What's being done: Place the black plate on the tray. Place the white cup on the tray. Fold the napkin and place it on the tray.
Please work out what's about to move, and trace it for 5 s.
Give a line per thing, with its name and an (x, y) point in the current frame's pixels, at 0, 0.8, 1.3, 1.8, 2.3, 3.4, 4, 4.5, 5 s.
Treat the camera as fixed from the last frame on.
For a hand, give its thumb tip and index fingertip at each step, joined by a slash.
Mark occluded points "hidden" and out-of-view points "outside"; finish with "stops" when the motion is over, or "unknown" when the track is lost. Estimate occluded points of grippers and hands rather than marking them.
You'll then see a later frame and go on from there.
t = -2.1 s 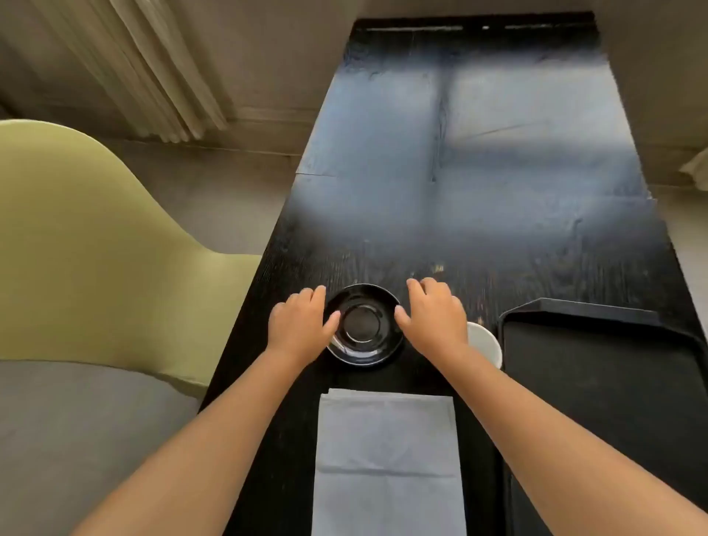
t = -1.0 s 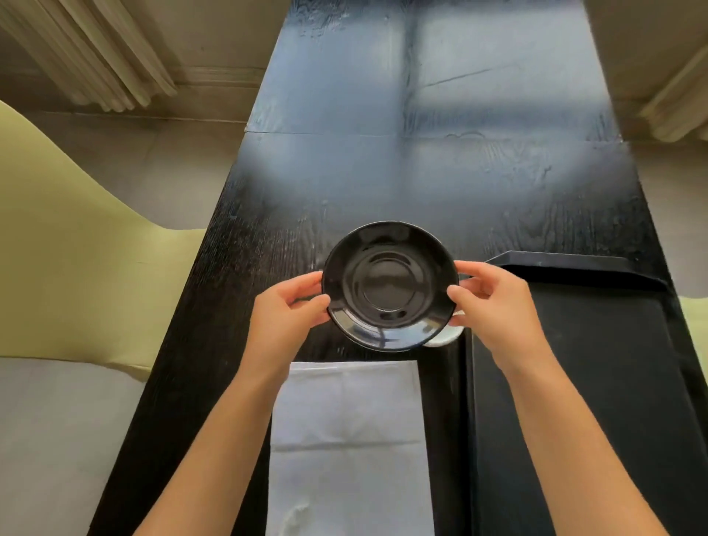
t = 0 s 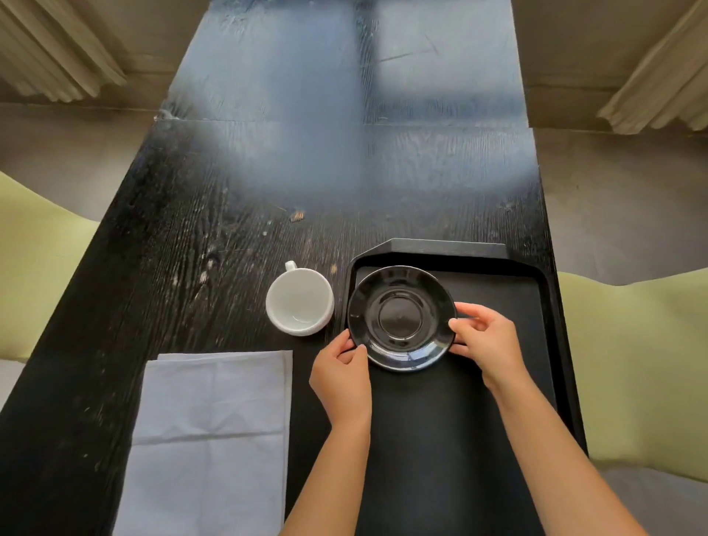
white cup: (300, 301) (300, 301) (301, 302) (313, 346) (356, 507) (366, 517) stops
white cloth napkin: (209, 439) (209, 439) (209, 439) (209, 439) (209, 439) (209, 439) (209, 436) (173, 444) (217, 408)
left hand: (360, 345)/(343, 326) (333, 352)/(328, 325) (268, 337)/(273, 337) (296, 389)/(291, 379) outside outside/(267, 526) outside/(172, 504) (93, 479)/(107, 466) (160, 364)/(159, 329)
right hand: (451, 324)/(448, 304) (427, 320)/(440, 294) (330, 339)/(327, 320) (337, 386)/(348, 379) outside/(388, 532) outside outside/(256, 510) (227, 507)/(227, 502) (273, 380)/(284, 354)

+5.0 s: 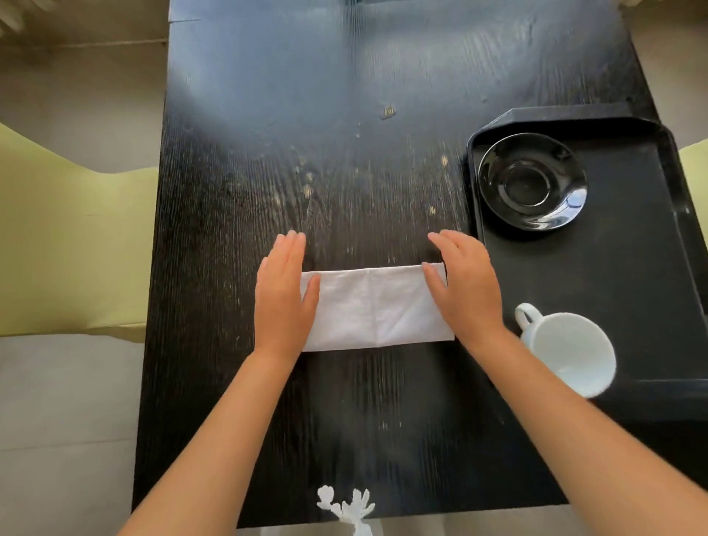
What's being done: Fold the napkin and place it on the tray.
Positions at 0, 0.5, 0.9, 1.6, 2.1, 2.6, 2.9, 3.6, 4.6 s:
white cloth napkin: (373, 308) (371, 306) (371, 307) (370, 308) (375, 306) (437, 275) (595, 256) (646, 256) (637, 254)
left hand: (311, 275)/(298, 241) (362, 311)/(349, 274) (321, 304)/(301, 272) (302, 312)/(300, 317) (302, 319)/(296, 307) (334, 259)/(353, 257) (525, 199)/(532, 207) (648, 194)/(635, 196) (642, 273)/(673, 219)
right hand: (430, 268)/(433, 243) (383, 309)/(389, 269) (415, 294)/(444, 258) (435, 295)/(436, 300) (445, 288)/(450, 280) (544, 281)/(539, 271) (697, 292)/(704, 275) (677, 324)/(673, 308) (656, 329)/(670, 300)

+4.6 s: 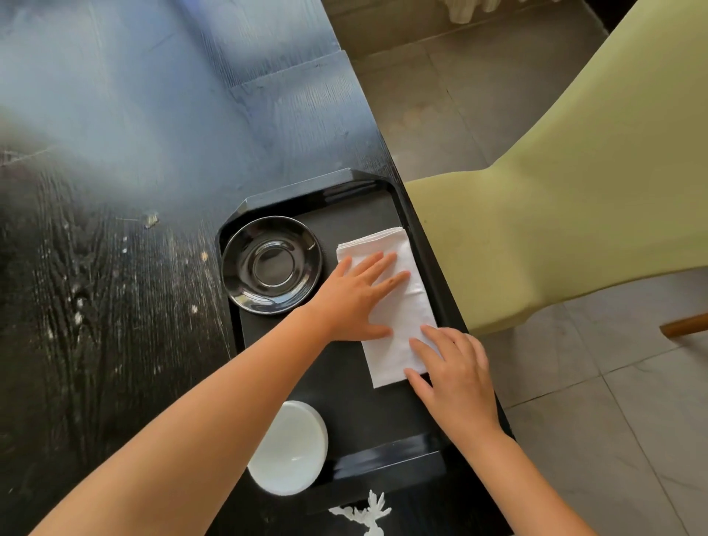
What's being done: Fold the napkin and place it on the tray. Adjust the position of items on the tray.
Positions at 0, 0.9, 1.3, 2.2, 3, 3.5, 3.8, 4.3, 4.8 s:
black plate: (272, 265) (275, 278) (282, 292) stops
white cup: (285, 448) (285, 448) (285, 448) (292, 430) (302, 389) (306, 399) stops
white cloth napkin: (389, 305) (389, 304) (389, 304) (389, 304) (389, 304) (386, 306) (388, 303) (374, 311) (374, 312)
left hand: (391, 326)/(407, 267) (274, 346)/(282, 311) (283, 362)/(290, 326) (275, 488)/(271, 482) (279, 450)/(278, 425) (371, 323)/(398, 284) (385, 326)/(415, 291) (369, 334)/(402, 300) (369, 336)/(401, 301)
right hand: (413, 379)/(418, 347) (325, 325)/(300, 300) (328, 340)/(305, 312) (315, 446)/(332, 450) (325, 426)/(331, 414) (407, 369)/(407, 331) (407, 373)/(408, 335) (385, 385)/(391, 344) (390, 390)/(393, 349)

